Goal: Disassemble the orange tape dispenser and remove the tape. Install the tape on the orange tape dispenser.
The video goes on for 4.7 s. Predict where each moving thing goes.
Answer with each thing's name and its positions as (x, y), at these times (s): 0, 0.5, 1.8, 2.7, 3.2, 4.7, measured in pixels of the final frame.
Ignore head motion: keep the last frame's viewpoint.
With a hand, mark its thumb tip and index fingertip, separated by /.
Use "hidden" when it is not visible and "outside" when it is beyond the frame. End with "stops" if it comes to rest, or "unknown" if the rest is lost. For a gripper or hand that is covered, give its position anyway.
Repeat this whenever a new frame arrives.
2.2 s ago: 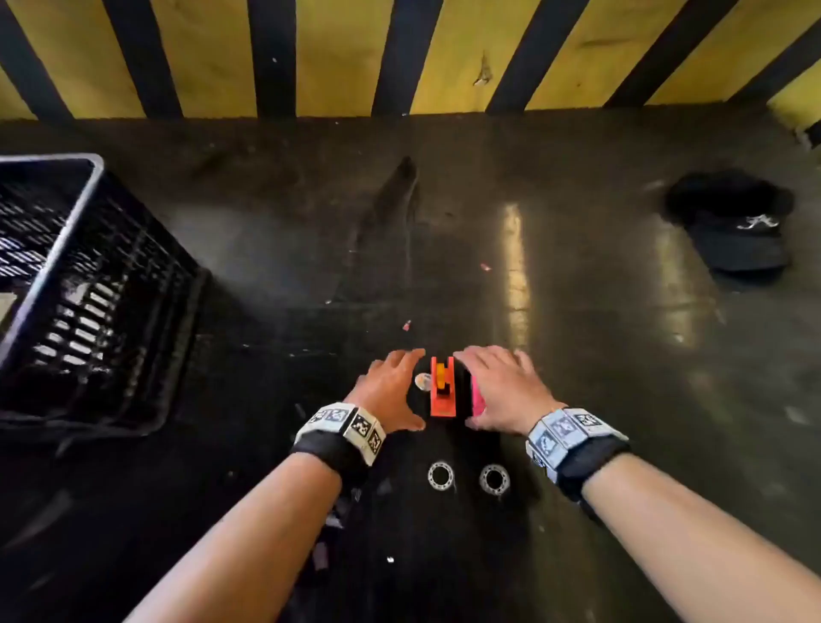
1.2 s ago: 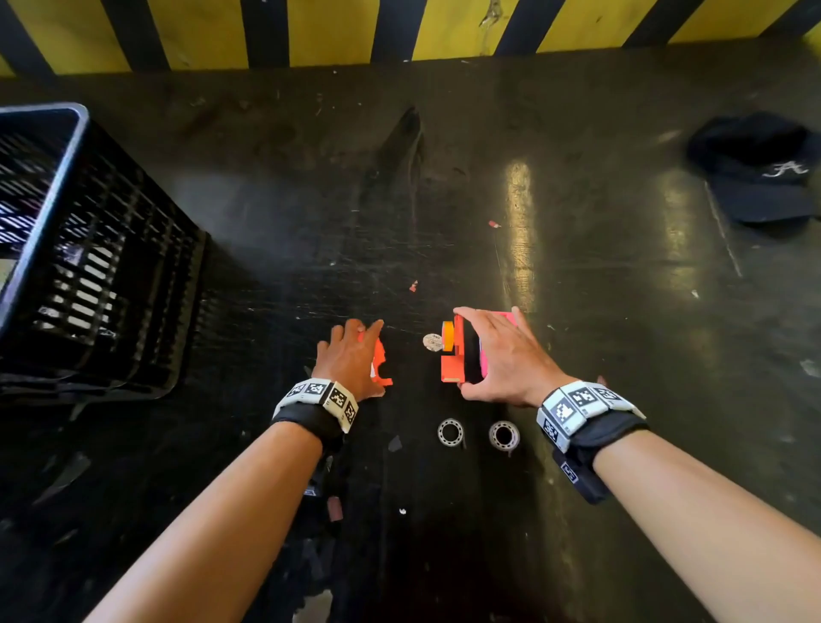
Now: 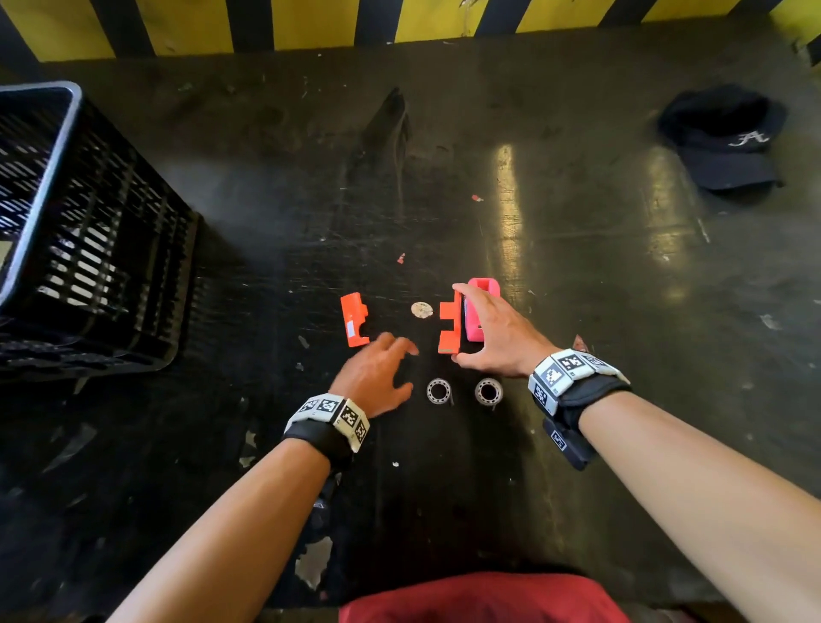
orange tape dispenser body: (452, 325) (467, 336) (435, 309) (462, 309) stops
orange dispenser side cover: (354, 319) (354, 319) (358, 317) (438, 295) (442, 304) (444, 314)
clear tape roll with bearing-like core: (439, 392) (429, 330) (431, 287) (461, 284) (453, 290) (457, 283)
left hand: (412, 384)/(414, 349) (430, 345)/(426, 322) (367, 347)/(355, 289) (441, 324)/(435, 270) (445, 331)/(447, 277) (451, 300)/(451, 298)
right hand: (454, 359)/(458, 287) (465, 368)/(475, 297) (434, 332)/(432, 278) (464, 328)/(457, 274) (456, 334)/(450, 277) (453, 331)/(465, 274)

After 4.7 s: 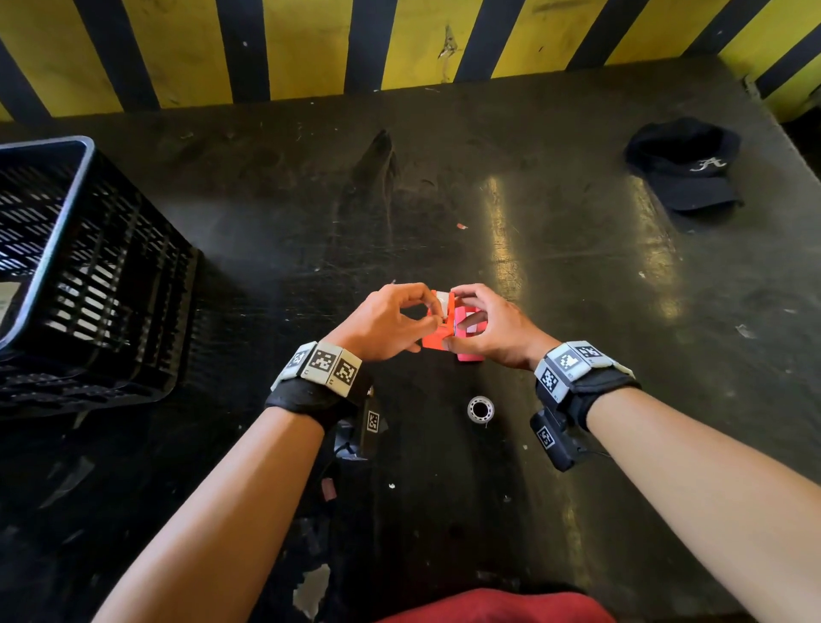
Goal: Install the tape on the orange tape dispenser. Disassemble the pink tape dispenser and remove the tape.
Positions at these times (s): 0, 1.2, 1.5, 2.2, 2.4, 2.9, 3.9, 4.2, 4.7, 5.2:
orange tape dispenser body: (444, 328) (444, 332) (440, 338) (422, 308) (421, 308) (437, 315) stops
orange dispenser side cover: (430, 333) (431, 327) (426, 332) (413, 311) (413, 312) (422, 315) stops
clear tape roll with bearing-like core: (441, 303) (443, 309) (436, 318) (423, 309) stops
white tape roll with bearing-like core: hidden hidden hidden hidden hidden (471, 322) (447, 307) (444, 315) (451, 336) (437, 402)
small clear tape spindle: hidden hidden hidden hidden hidden hidden hidden (451, 317) (458, 336) (485, 360)
left hand: (437, 320)/(437, 318) (438, 339)/(436, 298) (435, 361)/(431, 283) (425, 351)/(415, 280) (424, 352)/(415, 284) (438, 346)/(425, 270) (445, 321)/(445, 293) (440, 332)/(444, 305) (450, 351)/(451, 323) (438, 414)/(437, 394)
right hand: (441, 349)/(450, 296) (446, 350)/(451, 301) (443, 360)/(446, 305) (431, 351)/(435, 293) (432, 351)/(434, 289) (474, 365)/(475, 297) (475, 359)/(479, 291) (465, 322)/(461, 306) (457, 340)/(459, 333) (496, 362)/(499, 362)

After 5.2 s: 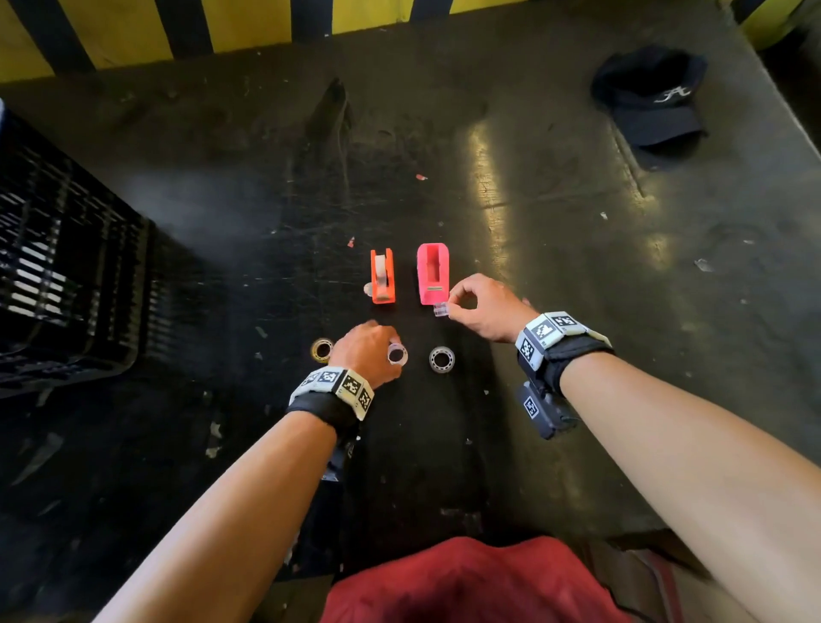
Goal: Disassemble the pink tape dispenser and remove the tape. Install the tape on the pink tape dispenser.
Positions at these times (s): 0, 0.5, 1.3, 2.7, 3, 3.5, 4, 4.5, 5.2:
clear tape roll with bearing-like core: (441, 360) (442, 361) (421, 279) (425, 258) (425, 259) (418, 262) (416, 249) (414, 250) (414, 239)
pink tape dispenser: (434, 274) (434, 274) (434, 274) (429, 278) (427, 280) (419, 274) (417, 263) (414, 262) (414, 253)
small clear tape spindle: (441, 310) (449, 301) (429, 279) hidden hidden hidden hidden hidden hidden
left hand: (399, 367)/(398, 347) (436, 372)/(451, 343) (418, 297)/(417, 265) (424, 275)/(422, 247) (422, 279)/(420, 248) (423, 289)/(408, 241) (417, 258)/(414, 236) (411, 243)/(410, 245) (409, 285)/(414, 275)
right hand: (451, 310)/(456, 311) (446, 302)/(457, 306) (431, 280)/(430, 285) (432, 321)/(430, 243) (429, 323)/(427, 243) (421, 315)/(426, 244) (422, 301)/(423, 236) (418, 300)/(418, 236) (411, 294)/(417, 232)

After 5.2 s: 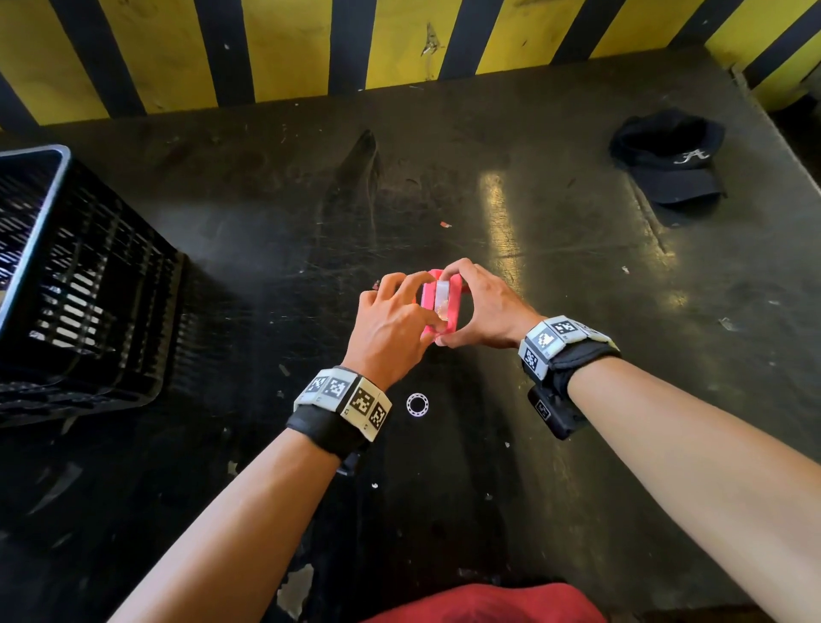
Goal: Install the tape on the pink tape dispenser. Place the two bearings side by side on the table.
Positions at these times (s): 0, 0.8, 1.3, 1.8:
yellow tape roll: hidden hidden (348, 393) (326, 342)
clear tape roll with bearing-like core: (443, 292) (448, 312) stops
white tape roll with bearing-like core: (417, 405) (417, 405) (416, 404) (367, 340)
left hand: (436, 336)/(440, 326) (365, 373)/(364, 348) (355, 413)/(355, 374) (335, 350)/(330, 326)
right hand: (436, 344)/(444, 284) (451, 355)/(447, 289) (410, 408)/(406, 380) (363, 352)/(355, 332)

